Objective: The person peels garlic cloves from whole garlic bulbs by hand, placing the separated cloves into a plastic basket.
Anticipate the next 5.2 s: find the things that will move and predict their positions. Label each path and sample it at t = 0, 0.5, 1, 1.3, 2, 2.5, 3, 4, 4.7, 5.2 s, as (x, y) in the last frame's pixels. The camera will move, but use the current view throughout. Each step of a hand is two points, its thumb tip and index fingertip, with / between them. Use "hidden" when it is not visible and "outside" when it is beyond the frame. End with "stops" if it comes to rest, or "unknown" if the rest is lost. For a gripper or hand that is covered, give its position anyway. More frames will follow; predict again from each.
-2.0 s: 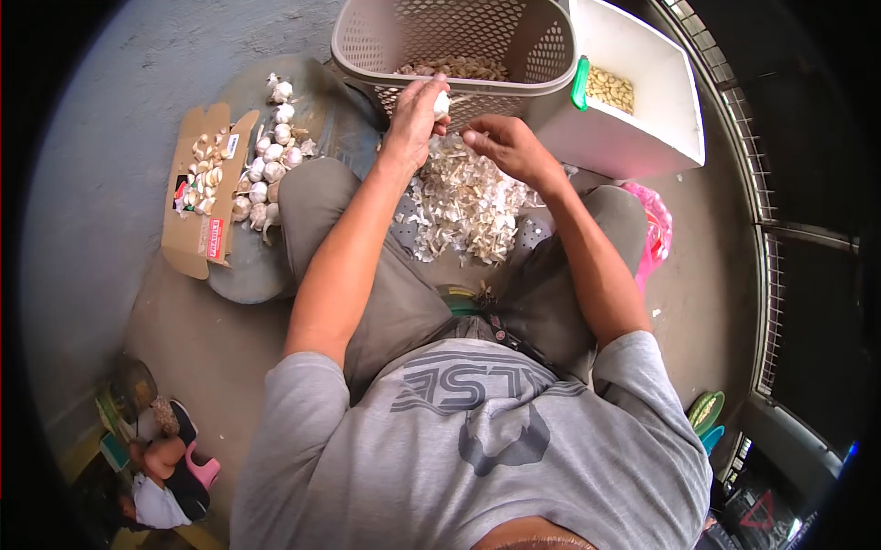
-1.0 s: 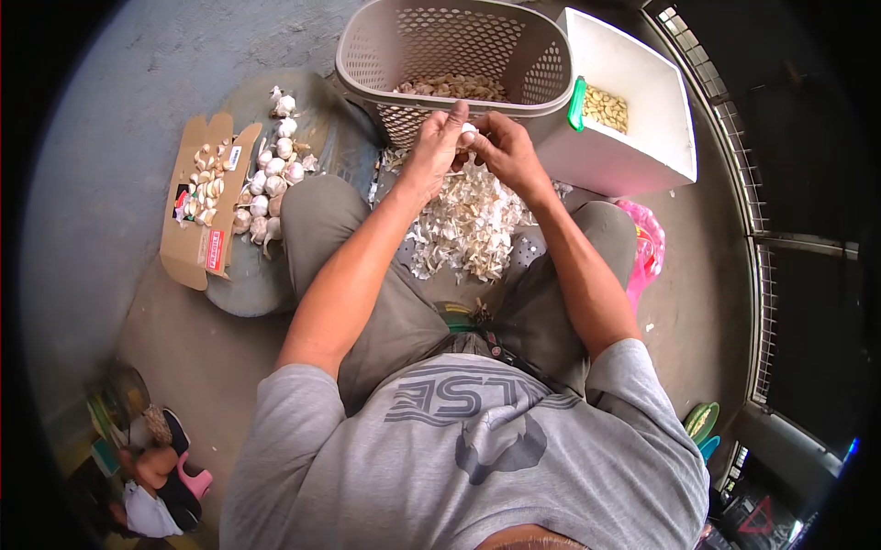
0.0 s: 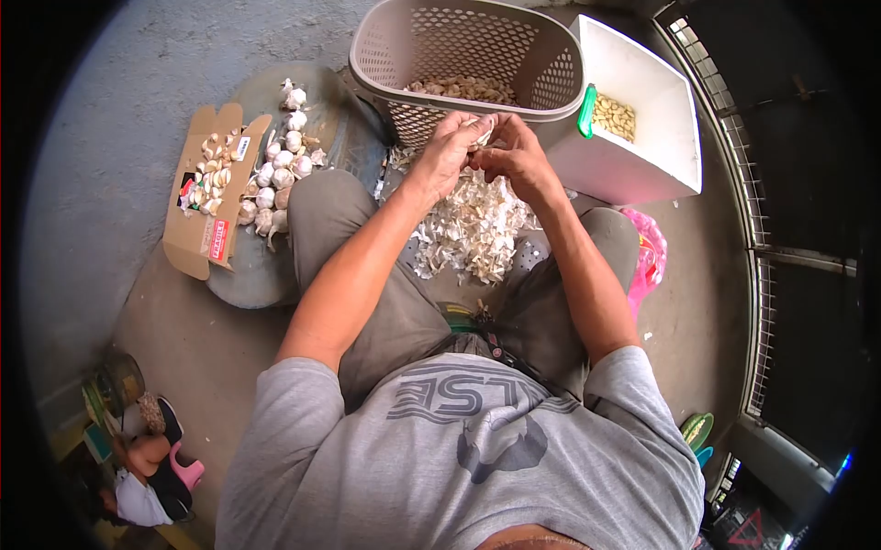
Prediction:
left hand: (485, 121)/(485, 123) (463, 115)/(475, 113) (455, 123)/(467, 128) (474, 122)/(481, 127) (472, 114)/(477, 118) (465, 107)/(476, 127) (485, 120)/(485, 134) (467, 110)/(471, 117) (460, 101)/(462, 120) (463, 107)/(470, 117)
right hand: (483, 149)/(485, 127) (481, 135)/(483, 138) (471, 152)/(476, 155) (482, 146)/(492, 148) (505, 151)/(506, 149) (473, 136)/(481, 139) (496, 121)/(492, 128) (484, 121)/(484, 136) (480, 129)/(480, 139) (476, 149)/(471, 124)

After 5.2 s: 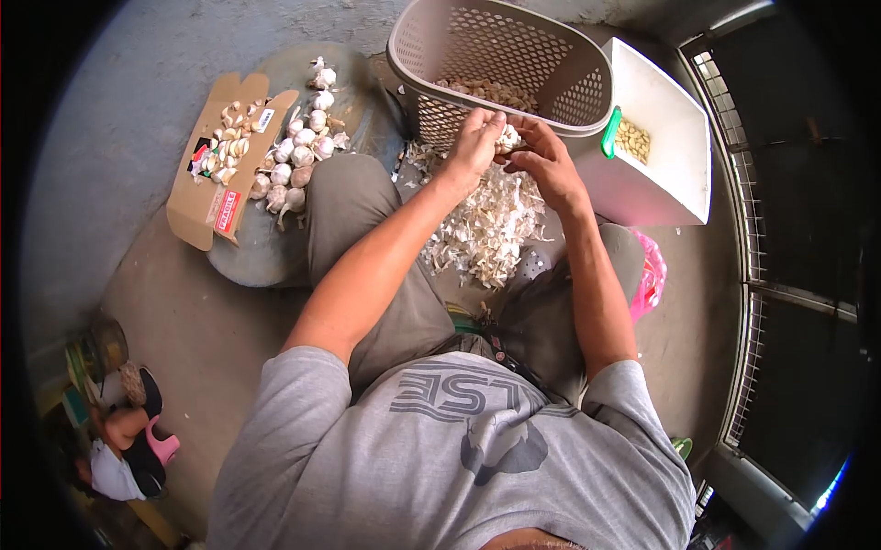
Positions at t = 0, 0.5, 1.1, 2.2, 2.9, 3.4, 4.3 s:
garlic bulb: (507, 137) (518, 134) (515, 139) (531, 131) (507, 137) (510, 148) (518, 150)
left hand: (500, 111)/(505, 122) (500, 113)/(511, 125) (506, 119)/(510, 133) (519, 121)/(529, 124) (499, 112)/(513, 126) (502, 114)/(512, 138) (528, 132)/(527, 141)
right hand: (507, 154)/(505, 129) (520, 142)/(517, 120) (527, 143)/(517, 123) (530, 130)/(527, 121) (516, 125)/(514, 123) (522, 134)/(514, 134) (525, 133)/(524, 131)

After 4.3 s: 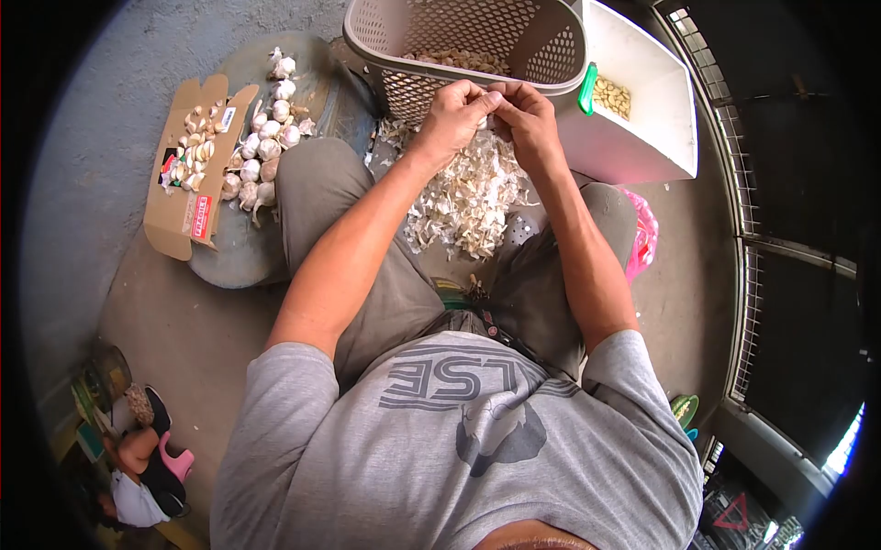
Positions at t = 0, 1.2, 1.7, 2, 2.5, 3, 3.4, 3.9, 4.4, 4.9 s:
garlic bulb: (489, 113) (476, 113) (472, 115) (465, 115) (465, 119) (471, 107) (481, 116) (476, 119) hidden hidden
left hand: (497, 93)/(498, 102) (475, 83)/(477, 98) (473, 83)/(473, 96) (468, 81)/(471, 96) (472, 82)/(477, 99) (465, 76)/(471, 89) (485, 80)/(485, 93) (474, 85)/(483, 99) (476, 90)/(473, 101) (491, 101)/(489, 109)
right hand: (495, 94)/(493, 92) (491, 93)/(487, 97) (489, 91)/(485, 97) (506, 87)/(500, 89) (502, 95)/(488, 91) (469, 104)/(469, 95) (487, 97)/(494, 90) (482, 95)/(485, 92) (489, 95)/(489, 83) (499, 94)/(490, 85)

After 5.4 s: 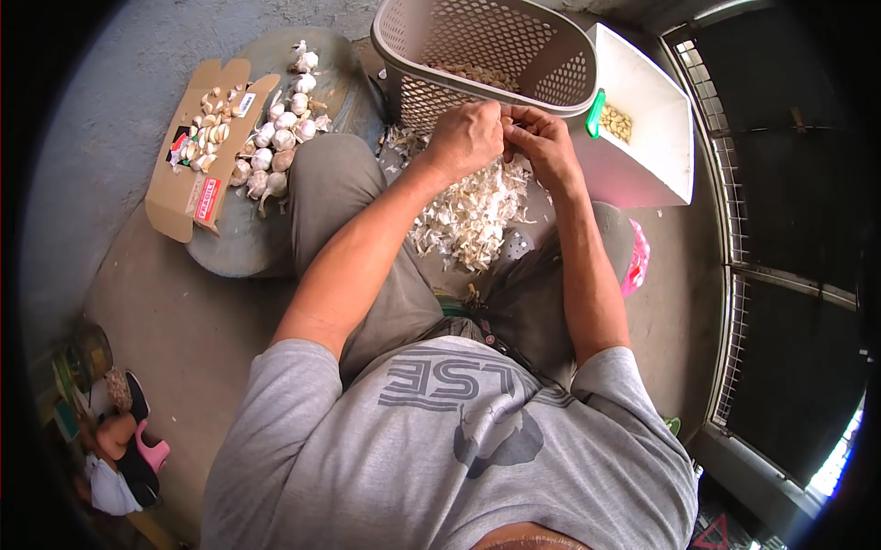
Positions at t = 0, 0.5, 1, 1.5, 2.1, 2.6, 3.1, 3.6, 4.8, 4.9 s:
garlic bulb: hidden hidden hidden hidden hidden hidden (488, 136) (492, 135) (485, 124) (478, 119)
garlic clove: hidden hidden hidden (510, 119) (518, 114) (507, 115) (502, 113) (526, 117) (535, 96) (544, 63)
left hand: (502, 116)/(491, 120) (507, 116)/(500, 115) (505, 114)/(498, 118) (511, 115)/(502, 119) (512, 112)/(510, 109) (509, 108)/(507, 115) (503, 109)/(499, 117) (507, 107)/(504, 110) (496, 97)/(498, 91) (480, 88)/(487, 87)
right hand: (506, 123)/(498, 115) (513, 121)/(502, 109) (510, 120)/(505, 109) (514, 124)/(510, 118) (523, 116)/(517, 109) (516, 119)/(509, 106) (507, 117)/(501, 110) (539, 110)/(526, 97) (538, 75)/(530, 81) (547, 48)/(543, 47)

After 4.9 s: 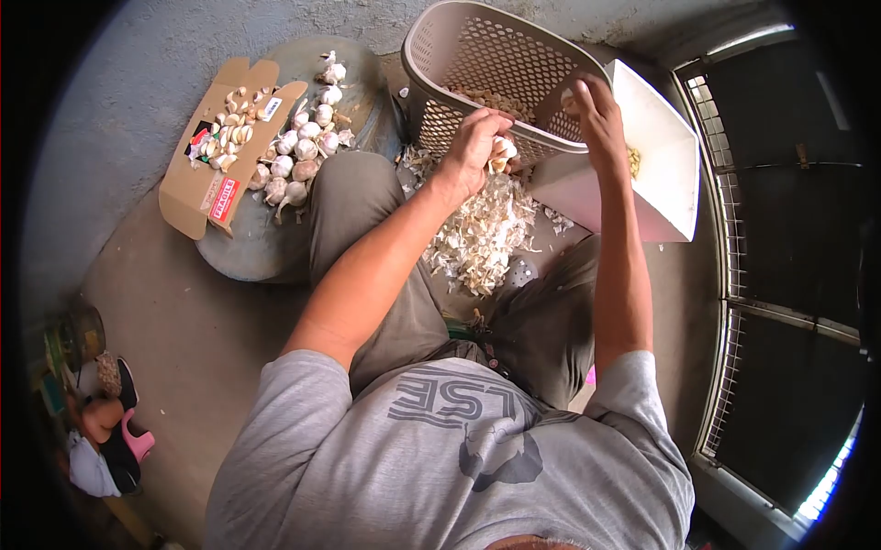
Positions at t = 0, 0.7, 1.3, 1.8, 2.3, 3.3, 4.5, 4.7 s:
garlic bulb: (501, 151) (511, 157) (514, 155) (525, 158) (511, 159) (533, 166) (512, 157) (511, 151)
garlic clove: hidden hidden hidden hidden hidden hidden (578, 97) (538, 121)
left hand: (507, 122)/(513, 121) (522, 127)/(526, 143) (518, 124)/(521, 144) (523, 117)/(532, 141) (498, 108)/(525, 143) (541, 162)/(539, 156) (524, 125)/(522, 143) (517, 123)/(519, 137)
right hand: (573, 88)/(568, 86) (515, 147)/(521, 144) (525, 145)/(520, 150) (544, 141)/(532, 137) (529, 144)/(517, 142) (558, 134)/(526, 136) (589, 94)/(582, 96) (579, 94)/(580, 89)

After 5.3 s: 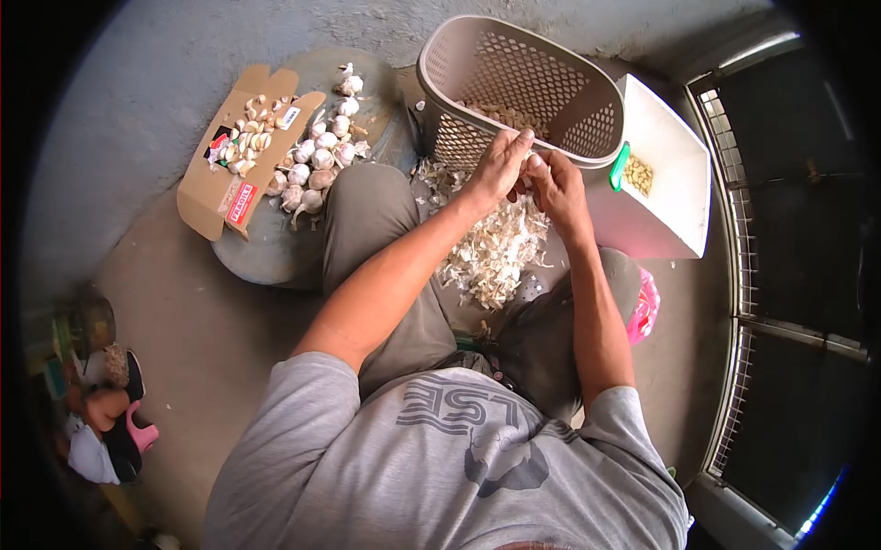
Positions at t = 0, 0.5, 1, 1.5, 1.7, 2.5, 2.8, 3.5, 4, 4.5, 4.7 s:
garlic bulb: (533, 162) (526, 159) (519, 157) (519, 162) (526, 154) (520, 150) (508, 160) (531, 164) (514, 156) (510, 155) (507, 162)
left hand: (529, 134)/(530, 150) (518, 125)/(526, 154) (517, 130)/(527, 154) (515, 121)/(526, 150) (519, 118)/(527, 142) (511, 123)/(517, 156) (505, 134)/(513, 155) (532, 133)/(527, 153) (507, 117)/(516, 153) (503, 128)/(513, 148) (496, 128)/(508, 149)
right hand: (528, 158)/(527, 169) (522, 161)/(529, 155) (525, 162)/(526, 158) (531, 154)/(528, 161) (538, 147)/(537, 151) (526, 148)/(529, 152) (516, 153)/(522, 156) (534, 151)/(538, 163) (516, 149)/(526, 154) stops

